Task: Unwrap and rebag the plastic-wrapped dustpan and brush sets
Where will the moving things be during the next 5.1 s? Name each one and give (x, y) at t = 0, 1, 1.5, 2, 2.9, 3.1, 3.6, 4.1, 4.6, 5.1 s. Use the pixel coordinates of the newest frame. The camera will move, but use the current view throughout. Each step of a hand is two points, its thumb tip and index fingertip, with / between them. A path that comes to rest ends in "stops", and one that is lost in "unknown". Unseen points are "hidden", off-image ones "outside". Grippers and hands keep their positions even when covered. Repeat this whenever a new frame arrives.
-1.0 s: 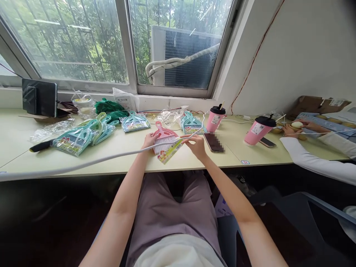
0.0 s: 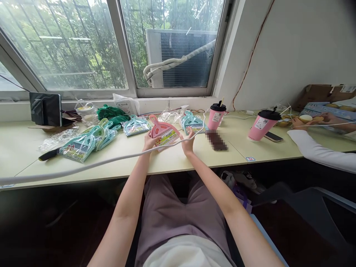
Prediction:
pink dustpan and brush set: (163, 133) (195, 127) (196, 127) (196, 126) (190, 141) (187, 147) (182, 142) (177, 132) (185, 127) (184, 129)
colorful printed label card: (167, 137) (200, 132) (200, 132) (201, 131) (196, 146) (194, 149) (187, 146) (182, 142) (188, 135) (189, 135)
clear plastic bag: (170, 118) (170, 118) (168, 124) (169, 132) (157, 138) (152, 139) (164, 136) (162, 123) (177, 123) (179, 122)
left hand: (163, 137)/(158, 130) (175, 132)/(176, 125) (166, 135)/(171, 134) (165, 142)/(163, 143) (168, 139)/(171, 135) (163, 138)/(166, 136) (166, 136)/(169, 132) (173, 131)/(164, 120) (175, 135)/(179, 134) (178, 139)/(176, 132)
right hand: (181, 135)/(183, 129) (199, 134)/(201, 133) (199, 133)/(202, 133) (199, 134)/(202, 134) (196, 148)/(197, 145) (194, 150)/(194, 147) (185, 147)/(187, 145) (181, 141)/(183, 139) (186, 137)/(187, 134) (187, 139)/(188, 137)

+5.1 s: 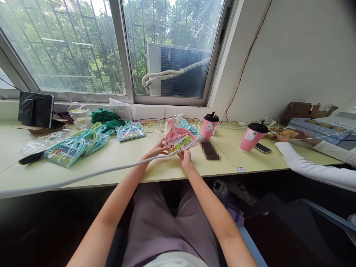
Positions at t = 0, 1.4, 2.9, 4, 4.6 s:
pink dustpan and brush set: (179, 138) (163, 142) (172, 141) (168, 142) (168, 142)
colorful printed label card: (183, 144) (171, 148) (179, 144) (177, 144) (176, 144)
clear plastic bag: (174, 131) (159, 139) (168, 141) (165, 142) (166, 143)
left hand: (171, 148)/(170, 140) (147, 131)/(163, 133) (162, 142)/(165, 140) unknown
right hand: (180, 148)/(182, 146) (170, 150)/(172, 147) (178, 145)/(181, 140) (182, 144)/(183, 136) (181, 141)/(181, 134)

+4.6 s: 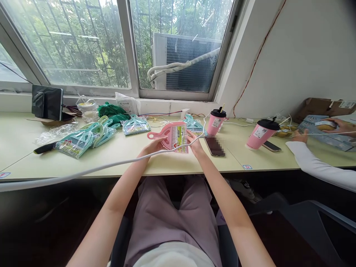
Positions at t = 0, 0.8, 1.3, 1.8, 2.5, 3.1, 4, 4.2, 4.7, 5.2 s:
pink dustpan and brush set: (172, 136) (173, 137) (168, 129) (171, 130) (176, 152) stops
colorful printed label card: (181, 139) (183, 138) (177, 125) (180, 129) (176, 143) (176, 141) (178, 142) stops
clear plastic bag: (171, 137) (172, 137) (169, 129) (172, 130) (176, 152) stops
right hand: (186, 136)/(186, 128) (182, 137)/(186, 131) (192, 133)/(198, 129) (185, 135)/(187, 131) (187, 140)/(187, 139) (189, 138)/(190, 139) unknown

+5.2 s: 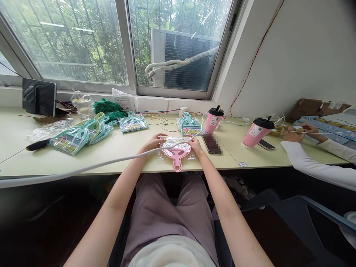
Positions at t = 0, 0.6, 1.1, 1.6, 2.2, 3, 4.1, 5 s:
pink dustpan and brush set: (176, 150) (177, 148) (178, 149) (179, 149) (176, 149) (178, 150) (178, 148) (173, 138)
colorful printed label card: (176, 141) (176, 140) (178, 140) (178, 140) (176, 141) (177, 142) (178, 140) (169, 131)
clear plastic bag: (176, 149) (177, 148) (178, 149) (179, 149) (176, 149) (178, 149) (178, 148) (172, 140)
left hand: (168, 141)/(168, 137) (163, 134)/(165, 132) (164, 136)/(163, 134) (165, 137)/(163, 140) (164, 136)/(161, 138) (165, 137)/(162, 140) (166, 138)/(163, 141) (161, 136)/(159, 135)
right hand: (185, 140)/(186, 136) (190, 137)/(188, 134) (192, 136)/(189, 134) (193, 135)/(192, 136) (191, 136)/(192, 139) (191, 135)/(192, 139) (193, 134)/(193, 140) (192, 131)/(185, 134)

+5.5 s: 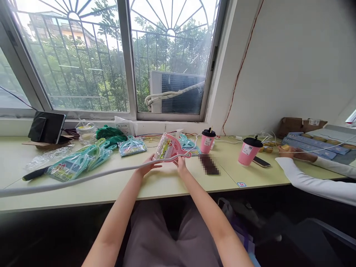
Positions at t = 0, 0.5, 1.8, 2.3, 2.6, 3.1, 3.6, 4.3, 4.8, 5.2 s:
pink dustpan and brush set: (171, 148) (172, 156) (167, 153) (186, 146) (185, 146) (191, 152) stops
colorful printed label card: (162, 149) (172, 163) (168, 161) (186, 150) (185, 150) (189, 152) (193, 154) (194, 157) stops
clear plastic bag: (170, 149) (172, 157) (167, 155) (186, 147) (185, 147) (191, 153) stops
wrapped light blue dustpan set: (132, 146) (132, 146) (132, 146) (132, 146) (132, 146) (132, 146) (132, 146) (134, 147) (167, 164) (168, 157)
left hand: (161, 159)/(161, 152) (159, 156)/(162, 152) (157, 152)/(158, 152) (151, 152)/(152, 153) (150, 153)/(153, 153) (151, 153)/(153, 153) (154, 155)/(155, 155) (141, 156)/(140, 152) (166, 174)/(167, 165) (166, 167)/(167, 163)
right hand: (176, 151)/(177, 155) (169, 144)/(174, 147) (176, 157)/(176, 154) (198, 143)/(198, 146) (197, 143)/(202, 141) (179, 155)/(177, 151) (181, 160)/(176, 156) (181, 160)/(178, 161) (170, 167)/(167, 167) (173, 165)/(171, 164)

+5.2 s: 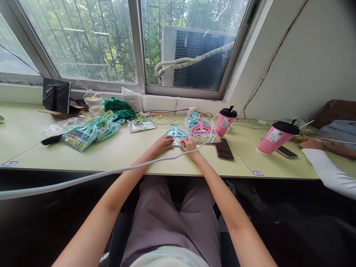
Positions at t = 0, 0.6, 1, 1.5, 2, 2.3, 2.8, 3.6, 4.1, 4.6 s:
wrapped light blue dustpan set: (176, 136) (176, 138) (176, 137) (176, 140) (174, 140) (173, 138) stops
left hand: (174, 147)/(175, 142) (173, 145)/(173, 145) (172, 143)/(174, 145) (178, 140)/(177, 145) (174, 136)/(174, 144) (171, 137)/(170, 142) (171, 148)/(174, 139) (161, 134)/(157, 127) (162, 137)/(161, 139) (160, 132)/(160, 136)
right hand: (181, 145)/(179, 144) (182, 144)/(180, 144) (181, 145)/(179, 144) (182, 144)/(180, 146) (181, 145)/(178, 147) (179, 149)/(176, 150) (179, 150)/(179, 152) (180, 146)/(172, 143) (170, 149)/(174, 150) (172, 147)/(171, 146)

